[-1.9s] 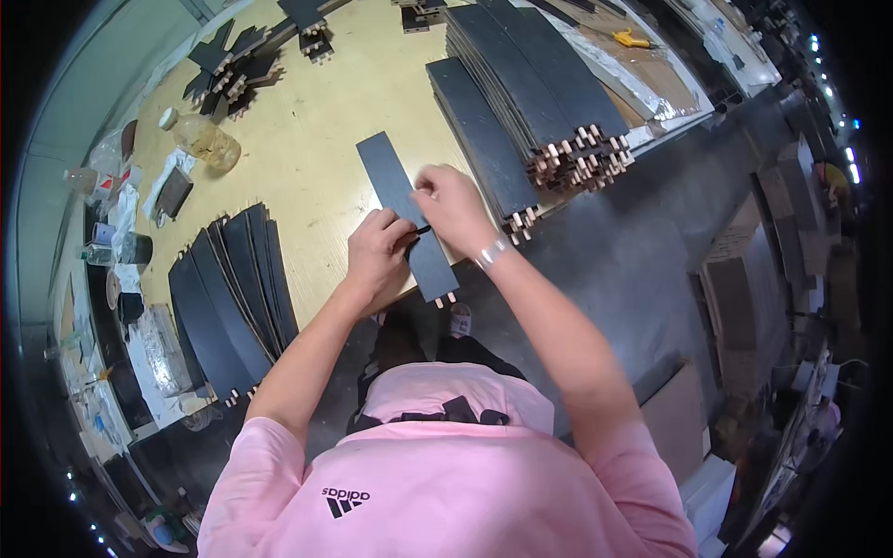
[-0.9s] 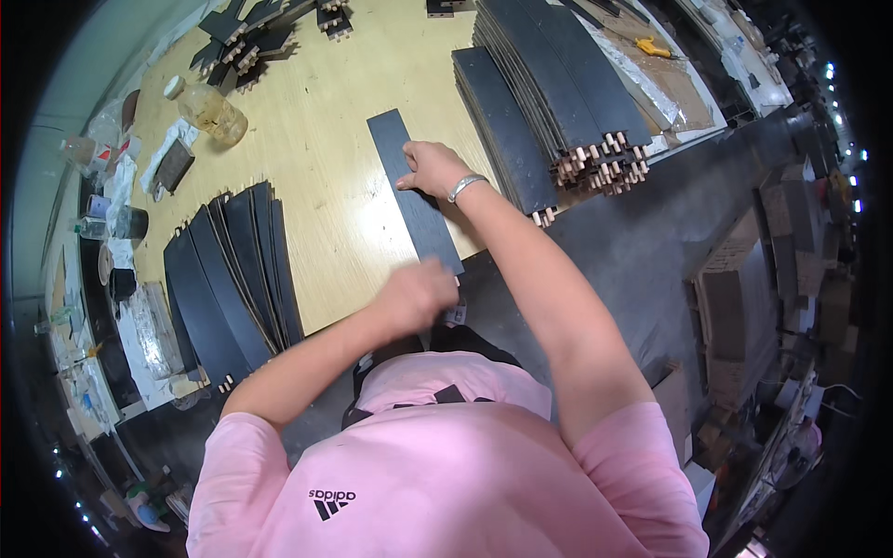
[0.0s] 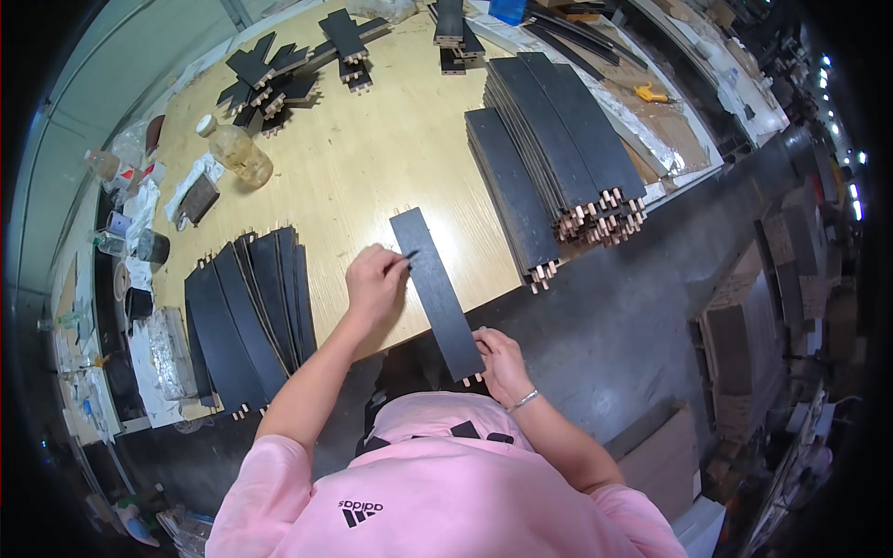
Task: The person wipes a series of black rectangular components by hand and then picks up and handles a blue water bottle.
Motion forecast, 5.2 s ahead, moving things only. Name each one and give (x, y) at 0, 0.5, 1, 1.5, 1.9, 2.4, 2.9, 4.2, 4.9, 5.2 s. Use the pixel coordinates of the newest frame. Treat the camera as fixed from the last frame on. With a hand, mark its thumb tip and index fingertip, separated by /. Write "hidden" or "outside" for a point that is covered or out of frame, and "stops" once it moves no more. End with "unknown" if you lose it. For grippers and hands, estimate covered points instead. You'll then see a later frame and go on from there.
small dark scraper blade: (412, 254) (435, 274) (421, 247) (407, 221) (397, 201) (429, 264) (465, 334) (416, 216) (486, 276) (510, 315)
black slat with dowels: (437, 294) (436, 295) (433, 286) (449, 303) (459, 318) (504, 285) (485, 285) (451, 297) (508, 325) (532, 324)
left hand: (402, 263)/(399, 262) (425, 281)/(426, 283) (448, 339)/(448, 339) (415, 250)/(417, 251) (390, 209)/(389, 208) (415, 259)/(418, 258) (454, 331)/(455, 327) (406, 223)/(406, 221) (476, 288)/(482, 280) (496, 326)/(500, 316)
right hand: (483, 330)/(467, 337) (491, 336)/(453, 351) (514, 318)/(453, 340) (487, 362)/(471, 356) (506, 380)/(490, 372) (539, 376)/(523, 362) (524, 365)/(509, 354) (470, 370)/(469, 362) (495, 347)/(488, 321) (516, 339)/(521, 316)

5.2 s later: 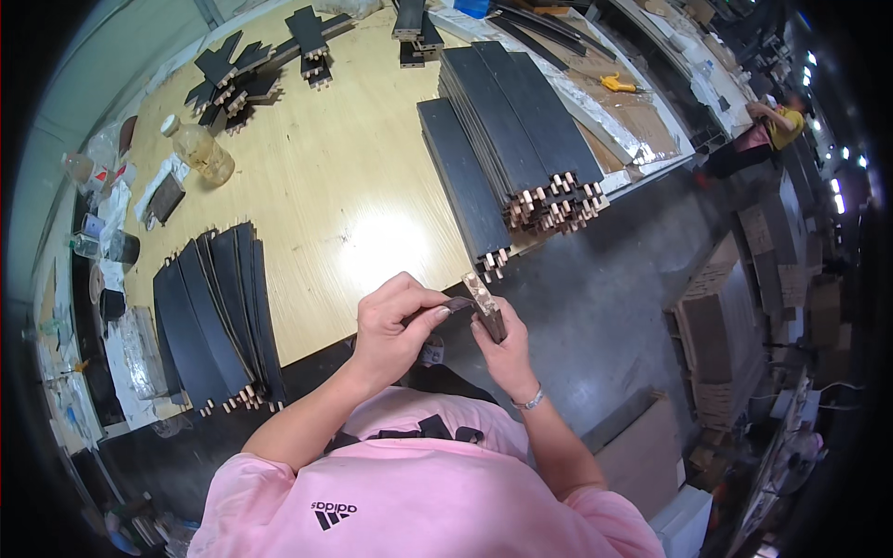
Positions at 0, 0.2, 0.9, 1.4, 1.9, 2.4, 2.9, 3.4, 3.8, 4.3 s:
small dark scraper blade: (458, 303) (452, 292) (473, 332) (406, 380) (363, 437) (391, 451) (447, 435) (448, 397) (446, 386) (288, 439)
black slat with dowels: (488, 314) (493, 322) (496, 350) (448, 388) (410, 438) (426, 438) (474, 410) (498, 402) (497, 373) (285, 333)
left hand: (444, 313)/(447, 303) (439, 306)/(441, 296) (460, 343)/(460, 337) (392, 388)/(389, 382) (353, 440)/(347, 437) (379, 455)/(371, 454) (430, 438)/(430, 437) (438, 408)/(437, 404) (431, 395)/(427, 393) (295, 449)/(292, 452)
right hand: (473, 329)/(477, 306) (477, 339)/(482, 316) (494, 364)/(496, 336) (457, 393)/(456, 368) (430, 427)/(422, 410) (448, 426)/(443, 409) (486, 406)/(485, 382) (500, 405)/(502, 380) (486, 383)/(488, 364) (271, 275)/(269, 270)

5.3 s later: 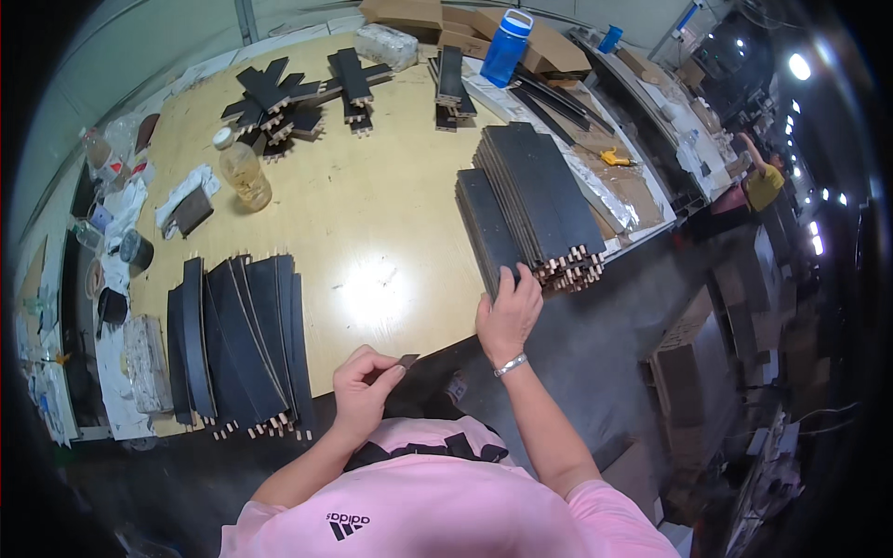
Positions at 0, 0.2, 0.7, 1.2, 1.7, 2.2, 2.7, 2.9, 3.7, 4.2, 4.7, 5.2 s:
small dark scraper blade: (407, 360) (430, 347) (378, 285) (381, 244) (402, 273) (424, 304) (448, 336) (435, 321) (384, 259) (382, 247) (380, 236) (385, 247)
black slat with dowels: (490, 227) (492, 231) (426, 288) (421, 304) (405, 301) (414, 303) (414, 299) (414, 299) (412, 303) (418, 317) stops
left hand: (400, 371)/(398, 370) (421, 358)/(420, 357) (375, 296)/(374, 298) (371, 250)/(368, 250) (400, 307)/(402, 309) (443, 344)/(441, 344) (437, 353)/(440, 351) (437, 361)/(438, 361) (379, 270)/(376, 268) (400, 310)/(402, 311) (375, 247)/(374, 248) (386, 264)/(383, 265)
right hand: (489, 298)/(506, 271) (497, 304)/(520, 278) (452, 354)/(468, 334) (442, 368)/(458, 347) (433, 372)/(449, 346) (450, 380)/(472, 356) (446, 380)/(468, 358) (448, 383)/(473, 359) (442, 370)/(444, 356) (455, 371)/(432, 373) (453, 370)/(429, 374) (477, 353)/(431, 366)

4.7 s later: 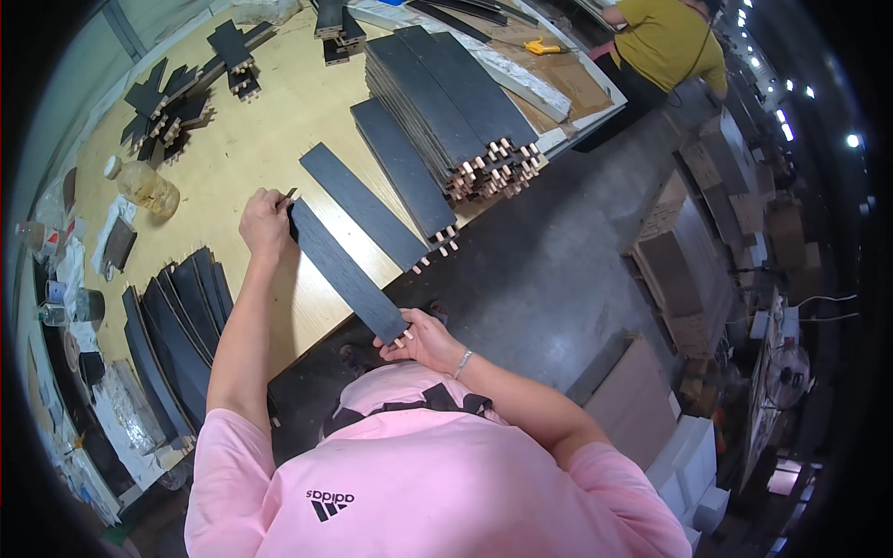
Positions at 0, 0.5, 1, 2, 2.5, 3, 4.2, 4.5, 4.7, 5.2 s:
small dark scraper blade: (290, 194) (295, 204) (301, 239) (332, 366) (346, 283) (325, 161) (401, 271) (345, 257) (317, 206) hidden
black slat with dowels: (346, 271) (349, 271) (344, 268) (191, 331) stops
black slat with dowels: (363, 206) (363, 206) (363, 206) (363, 206) (360, 201) (372, 223) (370, 222) (361, 249) (358, 264) (352, 260)
left hand: (288, 207)/(287, 208) (301, 221)/(299, 223) (329, 256)/(331, 258) (326, 373)/(312, 369) (336, 297)/(332, 295) (320, 167)/(320, 168) (392, 283)/(388, 277) (341, 264)/(337, 265) (311, 215)/(308, 218) (370, 285)/(371, 283)
right hand: (403, 312)/(379, 323) (422, 288)/(380, 314) (432, 279)/(382, 307) (293, 352)/(287, 344) (407, 274)/(404, 245) (408, 304)/(430, 273) (410, 303)/(425, 265) (412, 306)/(402, 300) (421, 308)/(396, 318) (433, 291)/(396, 314)

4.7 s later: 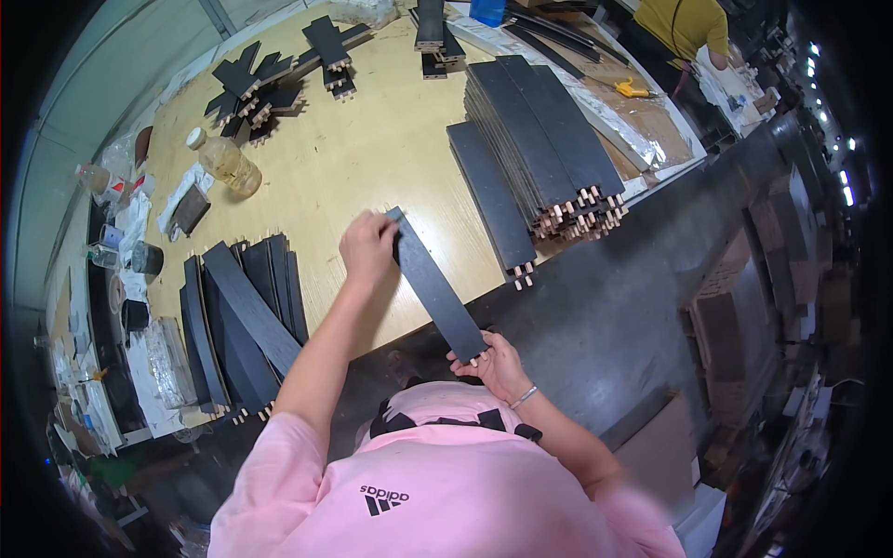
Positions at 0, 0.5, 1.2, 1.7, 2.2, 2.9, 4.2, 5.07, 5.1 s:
small dark scraper blade: (399, 219) hidden hidden (461, 317) (450, 324) (372, 199) hidden hidden hidden
black slat with dowels: (435, 285) (429, 281) (429, 283) (408, 278) (316, 289) stops
black slat with dowels: (491, 193) (491, 193) (491, 193) (491, 193) (489, 194) (421, 273) (412, 270) (433, 281) (433, 281)
left hand: (392, 226)/(388, 228) (439, 304)/(440, 303) (453, 316)/(453, 315) (451, 324)/(447, 317) (436, 333)/(434, 329) (370, 209)/(367, 212) (455, 350)/(452, 348) (401, 238)/(403, 239) (414, 264)/(417, 266)
right hand: (484, 334)/(458, 339) (497, 320)/(458, 335) (526, 299)/(464, 324) (456, 332)/(448, 326) (488, 271)/(524, 247) (449, 339)/(472, 317) (488, 345)/(507, 323) (477, 333)/(452, 340) (478, 332)/(452, 340)

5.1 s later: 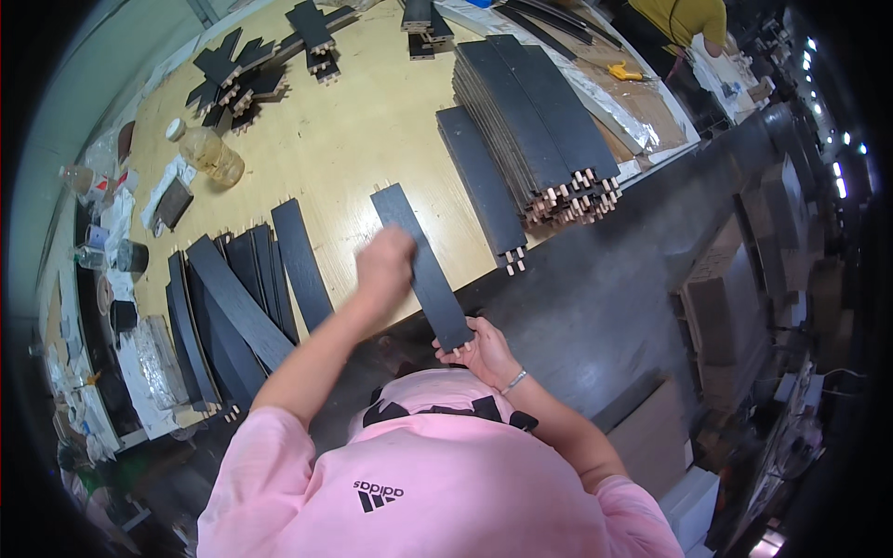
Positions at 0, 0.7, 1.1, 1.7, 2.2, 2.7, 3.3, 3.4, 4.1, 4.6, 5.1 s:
small dark scraper blade: hidden hidden (439, 344) (441, 341) (367, 190) (406, 228) (457, 276) (448, 266) (391, 204) (357, 168) (400, 172)
black slat with dowels: (421, 266) (415, 264) (334, 257) (296, 272) stops
black slat with dowels: (481, 179) (481, 179) (481, 179) (480, 175) (421, 255) (418, 254) (417, 252) (419, 252) (418, 247) (420, 252) (441, 265)
left hand: (401, 250)/(404, 251) (454, 358)/(451, 355) (430, 351)/(424, 347) (426, 351)/(420, 346) (362, 198)/(358, 202) (410, 250)/(409, 252) (450, 291)/(449, 290) (459, 317)/(460, 314) (399, 222)/(400, 222) (357, 175)/(352, 176) (390, 177)/(386, 178)
right hand: (469, 317)/(443, 327) (485, 292)/(446, 311) (401, 335)/(394, 334) (490, 246)/(524, 222) (451, 322)/(474, 297) (456, 333)/(479, 299) (493, 331)/(495, 299) (481, 334)/(481, 304) (455, 333)/(468, 295) (447, 330)/(472, 306) (481, 324)/(447, 338)

